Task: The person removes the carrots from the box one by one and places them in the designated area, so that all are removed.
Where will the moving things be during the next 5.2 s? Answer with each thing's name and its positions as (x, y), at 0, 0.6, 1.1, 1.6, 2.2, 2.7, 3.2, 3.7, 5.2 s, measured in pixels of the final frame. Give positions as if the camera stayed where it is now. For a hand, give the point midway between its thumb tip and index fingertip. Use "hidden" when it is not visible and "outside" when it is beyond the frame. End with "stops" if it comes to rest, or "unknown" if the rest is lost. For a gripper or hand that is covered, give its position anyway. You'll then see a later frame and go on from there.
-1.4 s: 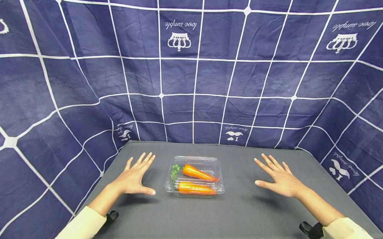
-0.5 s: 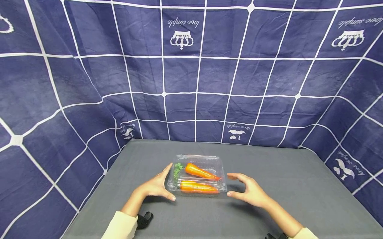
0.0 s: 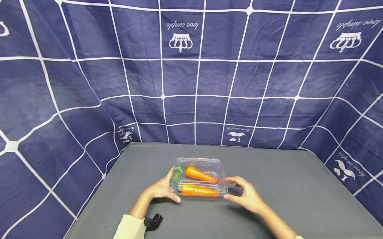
right hand: (223, 191) (223, 190) (224, 189) (225, 186) (223, 152) (221, 142) (219, 153) (218, 158) (199, 165)

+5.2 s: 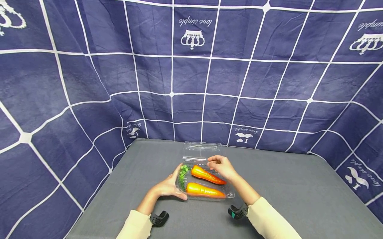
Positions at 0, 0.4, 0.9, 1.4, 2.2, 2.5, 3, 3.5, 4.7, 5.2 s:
orange carrot with green top: (205, 175) (203, 175) (202, 174) (203, 174) (214, 169) (223, 167) (238, 172) (244, 177) (242, 182) (245, 182)
right hand: (206, 165) (200, 175) (200, 179) (201, 178) (210, 169) (220, 166) (236, 169) (243, 174) (242, 183) (246, 180)

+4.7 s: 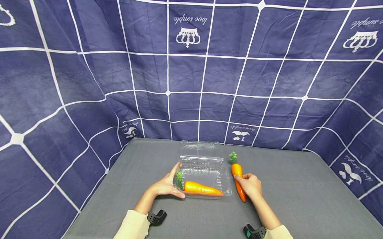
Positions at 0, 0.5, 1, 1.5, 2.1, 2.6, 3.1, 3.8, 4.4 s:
orange carrot with green top: (200, 189) (200, 189) (200, 189) (200, 189) (200, 189) (197, 188) (197, 187) (199, 178) (207, 171)
right hand: (238, 181) (243, 177) (237, 169) (218, 167) (197, 177) (190, 187) (190, 192) (192, 178) (204, 164)

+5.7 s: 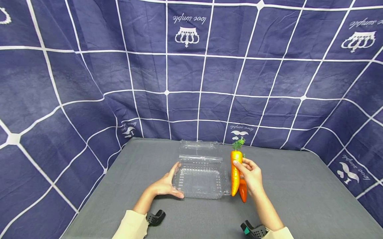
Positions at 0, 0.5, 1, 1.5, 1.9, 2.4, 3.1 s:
orange carrot with green top: (236, 171) (247, 177) (261, 180) (268, 181) (271, 181) (271, 182) (267, 182)
right hand: (236, 162) (249, 168) (263, 172) (269, 174) stops

